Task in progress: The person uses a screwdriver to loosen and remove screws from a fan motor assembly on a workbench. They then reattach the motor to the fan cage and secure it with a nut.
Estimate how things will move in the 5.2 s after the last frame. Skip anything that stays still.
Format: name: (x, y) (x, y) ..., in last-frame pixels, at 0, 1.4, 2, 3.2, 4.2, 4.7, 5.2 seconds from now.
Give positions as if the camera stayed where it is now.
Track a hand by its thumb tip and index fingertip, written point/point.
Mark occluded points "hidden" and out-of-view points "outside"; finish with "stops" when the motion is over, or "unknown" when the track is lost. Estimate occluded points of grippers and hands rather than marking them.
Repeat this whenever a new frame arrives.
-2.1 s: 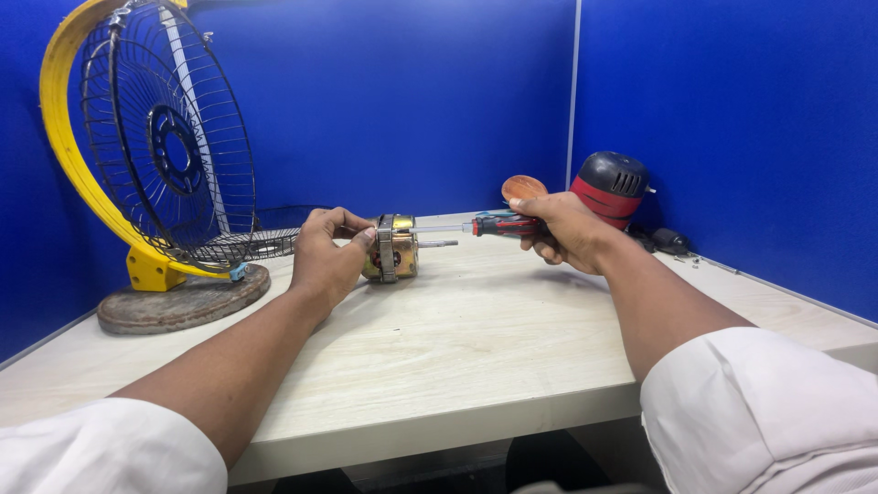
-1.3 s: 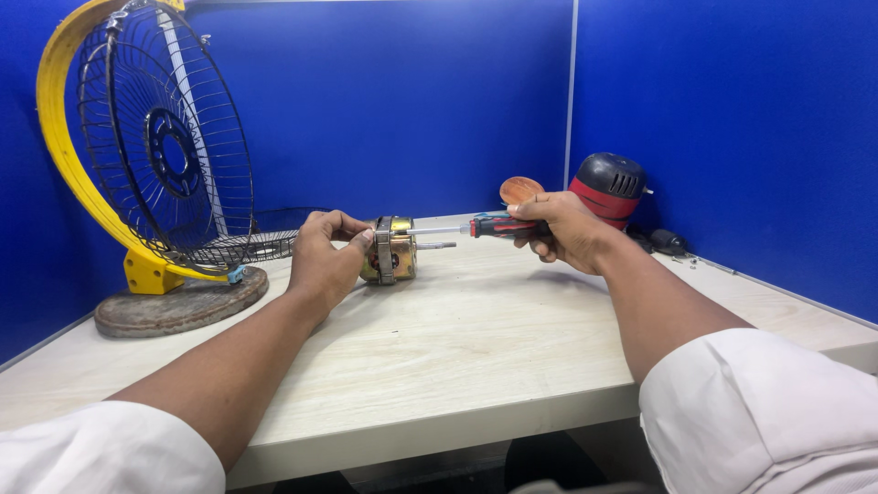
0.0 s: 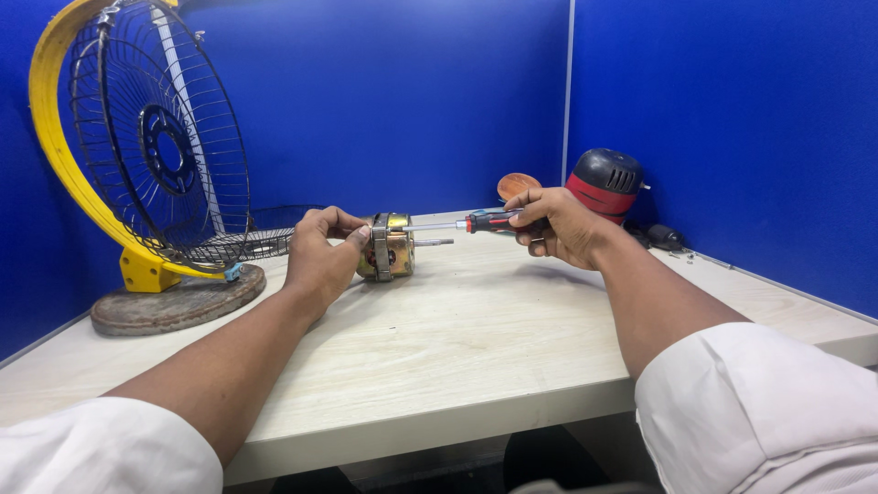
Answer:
right hand: (511, 215)/(506, 211) (509, 208)/(507, 202) (509, 202)/(510, 215) (502, 195)/(508, 218) (512, 199)/(503, 221) stops

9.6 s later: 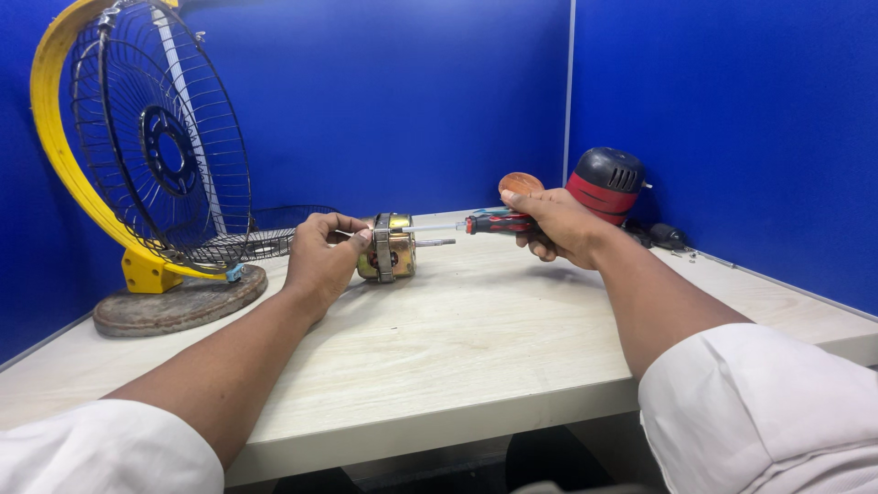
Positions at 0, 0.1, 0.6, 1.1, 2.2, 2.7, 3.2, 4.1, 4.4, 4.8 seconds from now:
right hand: (504, 195)/(514, 225) (506, 202)/(509, 223) (509, 215)/(506, 212) (510, 205)/(509, 213) (505, 195)/(508, 212) (507, 197)/(509, 213) (507, 196)/(507, 220) (509, 200)/(509, 223) (508, 192)/(508, 213) (507, 197)/(508, 208)

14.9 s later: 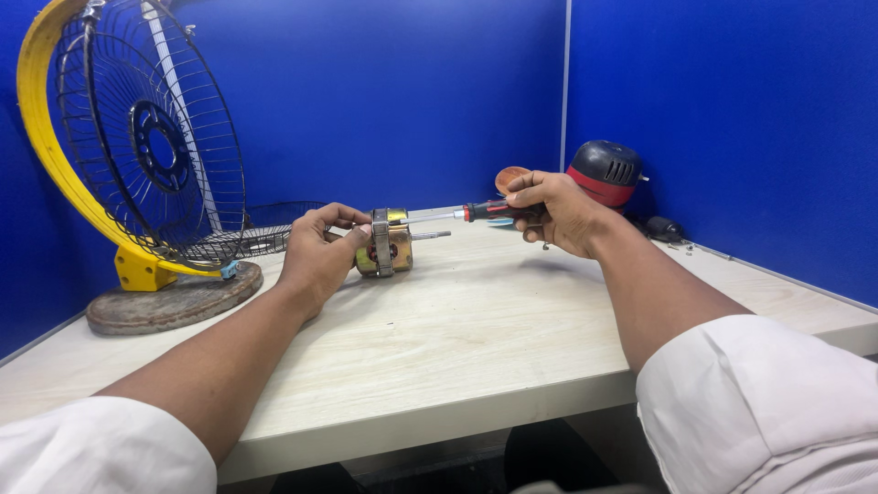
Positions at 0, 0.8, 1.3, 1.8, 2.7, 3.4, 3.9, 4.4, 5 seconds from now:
red and black screwdriver: (480, 211) (480, 212) (481, 211) (477, 217) (483, 218) (483, 213) (499, 218) (484, 240) (487, 242)
left hand: (369, 230)/(371, 230) (369, 228)/(371, 230) (370, 228)/(372, 230) (366, 227)/(369, 229) (374, 229)/(376, 227) (372, 231)/(373, 223) (373, 261)/(358, 213) (388, 267)/(363, 211) (391, 265)/(361, 212)
right hand: (508, 191)/(506, 191) (511, 191)/(506, 204) (509, 192)/(507, 196) (505, 192)/(504, 216) (508, 204)/(511, 211) (510, 189)/(508, 207) (518, 202)/(518, 205) (497, 249)/(505, 227) (498, 238)/(508, 233)

